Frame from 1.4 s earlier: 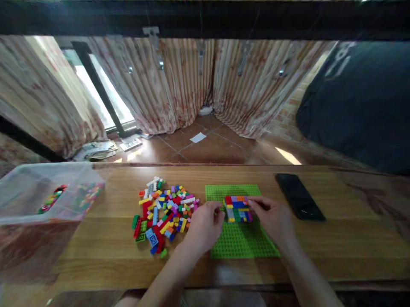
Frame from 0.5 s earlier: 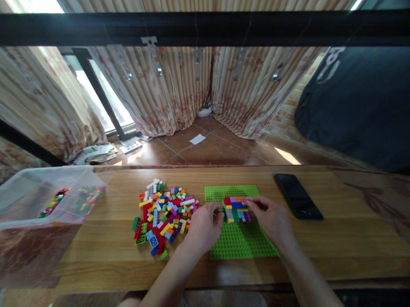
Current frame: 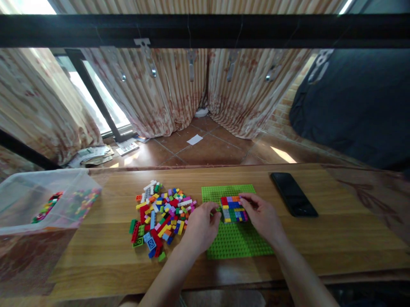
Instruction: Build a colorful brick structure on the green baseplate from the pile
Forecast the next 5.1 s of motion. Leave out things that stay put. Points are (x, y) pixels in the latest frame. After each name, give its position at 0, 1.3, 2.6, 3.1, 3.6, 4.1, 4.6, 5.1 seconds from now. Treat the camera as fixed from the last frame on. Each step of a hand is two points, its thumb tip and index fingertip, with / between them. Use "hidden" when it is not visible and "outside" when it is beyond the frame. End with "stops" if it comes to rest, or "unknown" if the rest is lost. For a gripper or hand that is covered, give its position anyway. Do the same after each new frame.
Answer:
left hand: (217, 214)/(220, 210) (181, 193)/(184, 188) (212, 207)/(216, 204) (212, 209)/(215, 206) (211, 209)/(215, 207) (211, 211)/(215, 209) (214, 215)/(220, 214) (188, 195)/(192, 192)
right hand: (240, 199)/(237, 197) (187, 237)/(186, 237) (244, 208)/(240, 207) (242, 208)/(239, 208) (247, 202)/(245, 200) (236, 200)/(236, 199) (236, 202)/(236, 200) (245, 197)/(238, 200)

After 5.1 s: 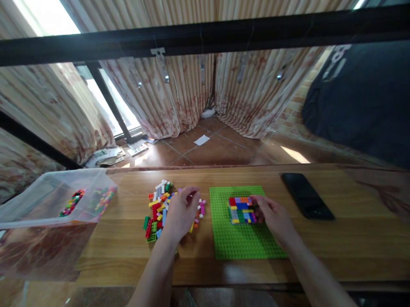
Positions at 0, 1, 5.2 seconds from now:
left hand: (199, 194)/(202, 191) (172, 218)/(173, 216) unknown
right hand: (256, 197)/(249, 200) (226, 221)/(220, 220) (210, 238)/(207, 246)

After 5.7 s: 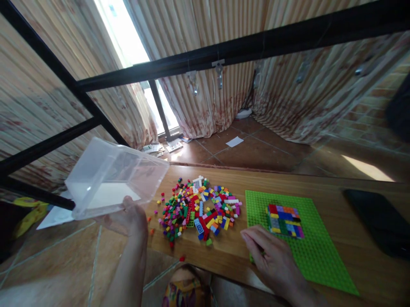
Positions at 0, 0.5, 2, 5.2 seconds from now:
clear plastic bin: hidden (109, 183) (117, 177) (117, 177)
right hand: (247, 237)/(242, 244) (245, 238)/(239, 240) (188, 228)/(183, 232) unknown

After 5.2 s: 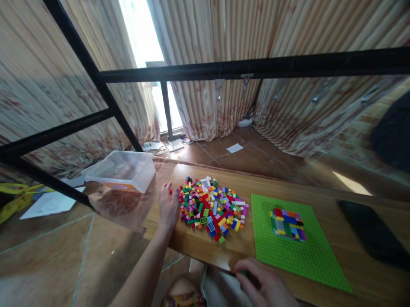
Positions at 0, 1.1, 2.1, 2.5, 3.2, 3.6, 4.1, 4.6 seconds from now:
small green brick: hidden hidden (265, 208) (258, 207) (257, 207) (257, 205) hidden hidden
small purple brick: hidden hidden hidden hidden hidden (276, 218) (271, 218) (266, 219)
left hand: (177, 191)/(174, 184) (218, 182)/(215, 180) (267, 212)/(274, 209) (263, 210)/(268, 210) (264, 211)/(263, 206) (264, 207)/(261, 205) (265, 211)/(261, 210) (232, 202)/(233, 202)

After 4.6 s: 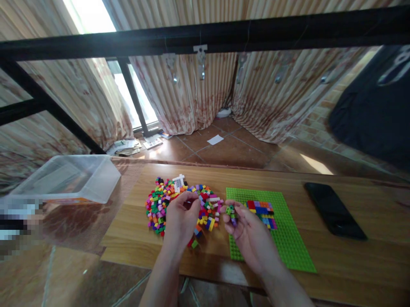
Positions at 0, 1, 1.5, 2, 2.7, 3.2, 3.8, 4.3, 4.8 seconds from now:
small purple brick: (233, 219) (221, 239) stops
light blue brick: hidden hidden hidden (215, 206) (226, 204) (218, 216) stops
left hand: (201, 202)/(203, 202) (195, 205)/(200, 198) (200, 200)/(205, 196) (216, 212)/(224, 207) (220, 207)/(221, 202) (188, 207)/(195, 204) (186, 200)/(189, 194) (182, 194)/(184, 191) (185, 196)/(187, 193)
right hand: (235, 206)/(230, 204) (223, 200)/(218, 197) (224, 201)/(220, 198) (218, 204)/(216, 202) (228, 201)/(221, 201) (220, 219)/(214, 216) (215, 245)/(218, 259) (201, 240)/(196, 232) (201, 236)/(198, 237)

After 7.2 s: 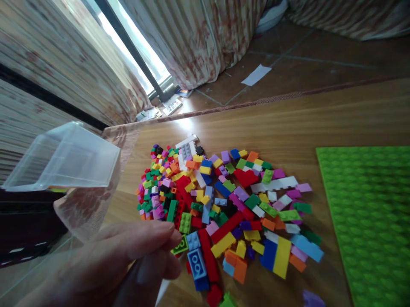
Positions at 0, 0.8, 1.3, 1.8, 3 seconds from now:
small orange brick: (238, 266) (254, 199) (244, 196) (270, 186) (281, 187)

